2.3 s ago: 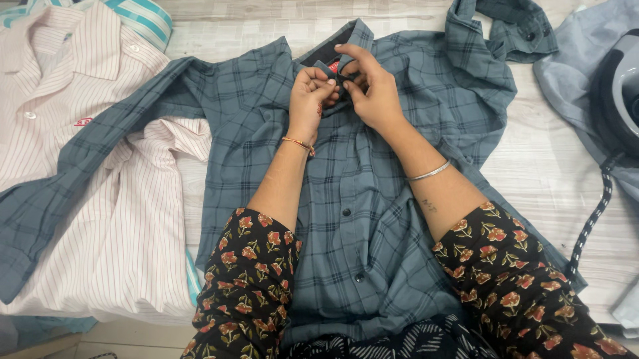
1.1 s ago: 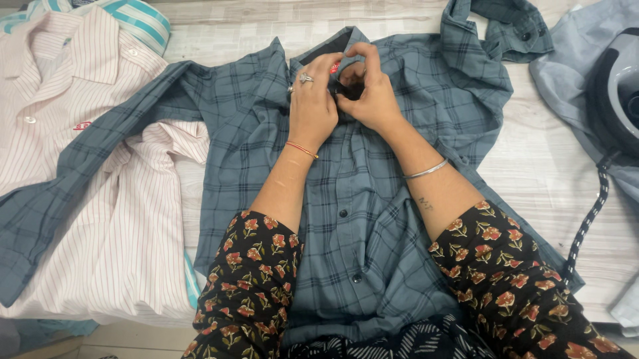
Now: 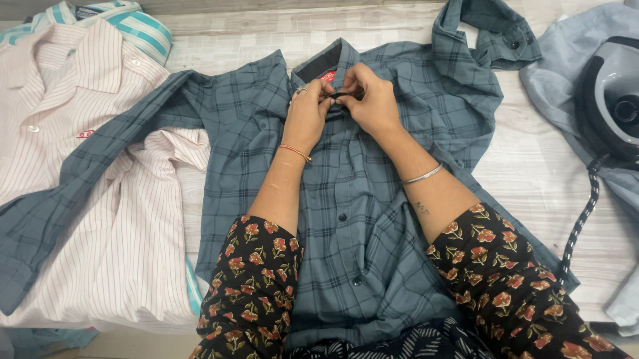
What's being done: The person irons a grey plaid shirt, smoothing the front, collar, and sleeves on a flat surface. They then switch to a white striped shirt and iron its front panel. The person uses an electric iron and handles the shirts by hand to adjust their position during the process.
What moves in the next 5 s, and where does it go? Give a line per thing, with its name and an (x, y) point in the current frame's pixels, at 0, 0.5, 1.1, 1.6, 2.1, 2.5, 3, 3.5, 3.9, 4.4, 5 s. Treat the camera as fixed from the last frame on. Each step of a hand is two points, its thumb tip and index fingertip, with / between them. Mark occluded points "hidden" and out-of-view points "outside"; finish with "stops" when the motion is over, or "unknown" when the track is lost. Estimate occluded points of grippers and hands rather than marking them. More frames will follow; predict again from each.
left hand: (331, 101)/(328, 93) (329, 100)/(326, 94) (326, 88)/(329, 77) (331, 90)/(330, 84) (330, 93)/(323, 75) (332, 91)/(323, 76) (327, 88)/(321, 78) (338, 95)/(325, 76) (334, 93)/(318, 83) (334, 91)/(317, 84) (330, 90)/(315, 85)

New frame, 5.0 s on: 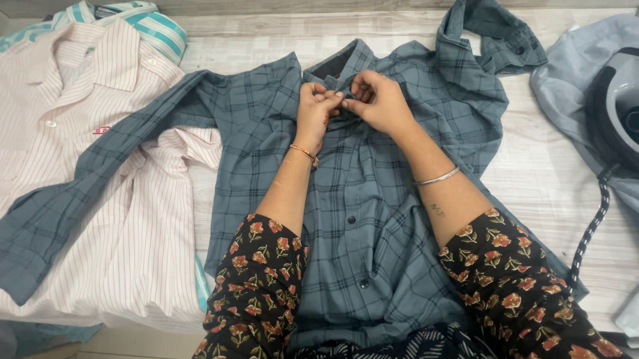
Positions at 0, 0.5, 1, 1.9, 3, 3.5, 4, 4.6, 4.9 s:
grey plaid shirt: (354, 195) (349, 191) (345, 165) (346, 180) (354, 206) (309, 205) (293, 207) (243, 202) (248, 214)
left hand: (339, 94)/(325, 88) (276, 104)/(269, 100) (257, 104)/(230, 75) (347, 144)/(345, 106) (400, 138)/(370, 108) (305, 125)/(270, 104) (286, 128)/(251, 107) (191, 151)/(171, 125) (253, 145)/(237, 137)
right hand: (346, 104)/(356, 94) (403, 93)/(401, 85) (413, 90)/(429, 58) (381, 112)/(394, 78) (457, 114)/(477, 79) (553, 56)/(511, 51) (610, 36)/(582, 37) (612, 52)/(592, 55) (567, 69)/(553, 60)

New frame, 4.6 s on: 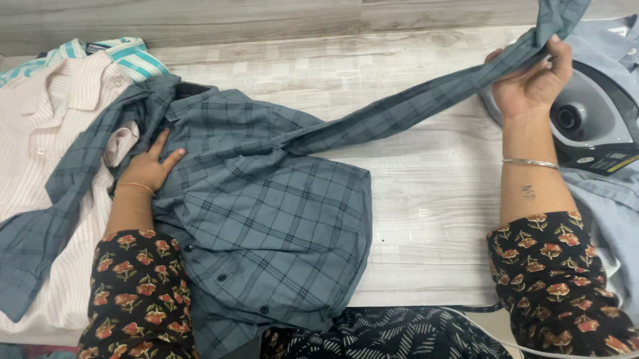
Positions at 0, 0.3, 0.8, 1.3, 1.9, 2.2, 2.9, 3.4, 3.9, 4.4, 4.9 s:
grey plaid shirt: (235, 194) (237, 205) (202, 199) (189, 190) (212, 195) (220, 194) (199, 176) (180, 182) stops
grey and black electric iron: (581, 118) (581, 118) (581, 118) (581, 118) (581, 118) (581, 118) (581, 118) (581, 118) (586, 107) (460, 75) (264, 113)
left hand: (185, 151)/(167, 129) (242, 141)/(228, 135) (274, 266)/(283, 264) (269, 129)/(246, 108) (251, 152)/(213, 119) (239, 119)/(211, 116) (265, 113)/(256, 94) (239, 114)/(232, 97) (230, 103)/(223, 88) (231, 122)/(209, 74) (233, 123)/(205, 73)
right hand: (555, 40)/(540, 44) (517, 56)/(506, 50) (504, 65)/(495, 45) (542, 102)/(524, 105) (453, 140)/(439, 114) (468, 80)/(459, 73) (359, 116)/(359, 92) (401, 102)/(408, 82) (526, 117)/(559, 101) (481, 62)/(484, 57) (259, 98)/(256, 81)

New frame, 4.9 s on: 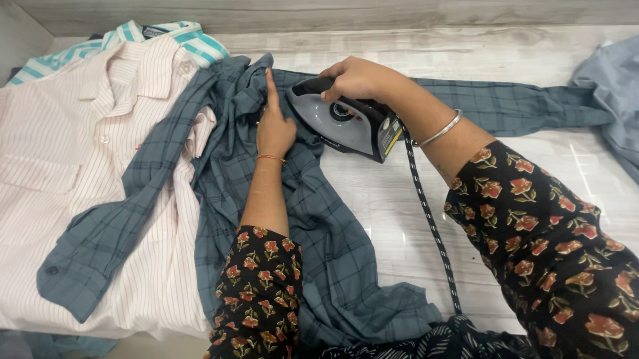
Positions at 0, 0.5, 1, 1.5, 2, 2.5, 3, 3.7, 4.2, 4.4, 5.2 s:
grey and black electric iron: (344, 118) (339, 111) (337, 112) (336, 108) (342, 110) (425, 111) (449, 103) (443, 115) (450, 105) (463, 111) (459, 88)
left hand: (285, 122)/(263, 69) (290, 122)/(276, 72) (291, 123)/(277, 74) (292, 123)/(278, 75) (303, 110)/(277, 75) (304, 115)/(273, 78) (306, 119)/(276, 85) (363, 100)/(358, 85) (374, 106)/(354, 87) stops
right hand: (326, 98)/(319, 79) (317, 91)/(326, 78) (333, 102)/(332, 78) (339, 86)/(339, 69) (354, 91)/(346, 73) (433, 96)/(420, 76) (453, 90)/(442, 76) (443, 100)/(434, 89) (444, 85)/(459, 70) (461, 95)/(461, 81) (452, 68)/(466, 57)

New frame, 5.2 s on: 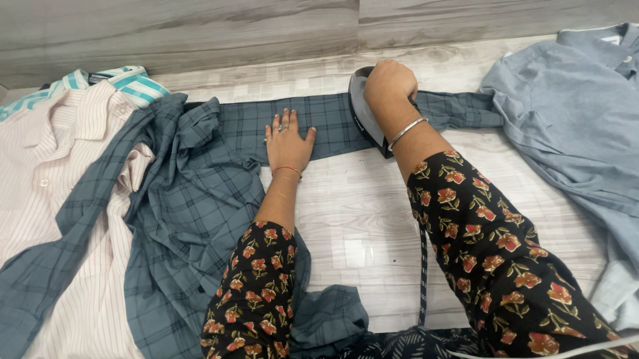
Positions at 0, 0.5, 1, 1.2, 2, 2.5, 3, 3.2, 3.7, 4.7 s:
grey and black electric iron: (373, 110) (399, 125) (437, 118) (435, 122) (421, 110) (411, 107) (399, 109) (389, 122) (367, 118) (298, 126)
left hand: (313, 127)/(291, 110) (312, 128)/(293, 110) (313, 127)/(294, 108) (313, 126)/(293, 108) (314, 128)/(294, 109) (313, 128)/(294, 109) (315, 129)/(298, 108) (313, 129)/(296, 108) (313, 131)/(295, 110) (198, 132)/(193, 119)
right hand: (376, 90)/(388, 80) (411, 109)/(403, 99) (451, 105)/(444, 89) (447, 113)/(437, 94) (432, 99)/(426, 82) (426, 88)/(419, 77) (393, 97)/(409, 83) (388, 116)/(397, 95) (367, 110)/(377, 94) (307, 117)/(312, 103)

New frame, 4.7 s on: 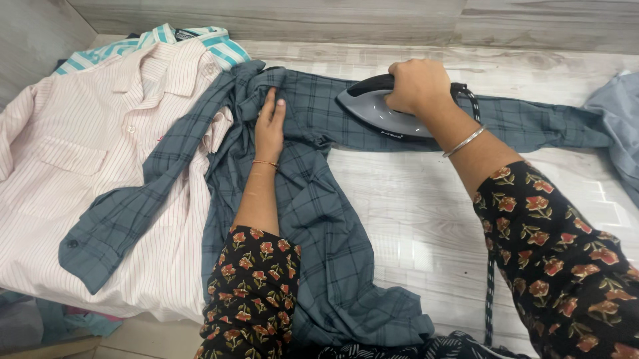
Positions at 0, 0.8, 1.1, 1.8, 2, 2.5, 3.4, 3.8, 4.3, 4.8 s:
grey plaid shirt: (280, 189) (280, 189) (280, 189) (280, 189) (280, 189) (292, 204) (294, 234) (287, 222) (305, 207) (340, 187)
grey and black electric iron: (389, 108) (336, 100) (335, 90) (510, 139) (555, 158) (594, 198) (569, 145) (560, 146) stops
left hand: (281, 101)/(275, 87) (290, 101)/(284, 90) (306, 116)/(289, 90) (293, 117)/(280, 99) (307, 119)/(301, 115) (475, 158)/(468, 134) (440, 151)/(438, 143) (275, 114)/(273, 113) (258, 128)/(254, 120) (317, 130)/(301, 107)
right hand: (390, 101)/(398, 87) (343, 90)/(346, 78) (341, 78)/(345, 71) (524, 124)/(526, 111) (540, 134)/(570, 130) (565, 180)/(602, 171) (506, 154)/(519, 146) (326, 162)/(332, 137) (378, 133)/(402, 107) (446, 112)/(447, 101)

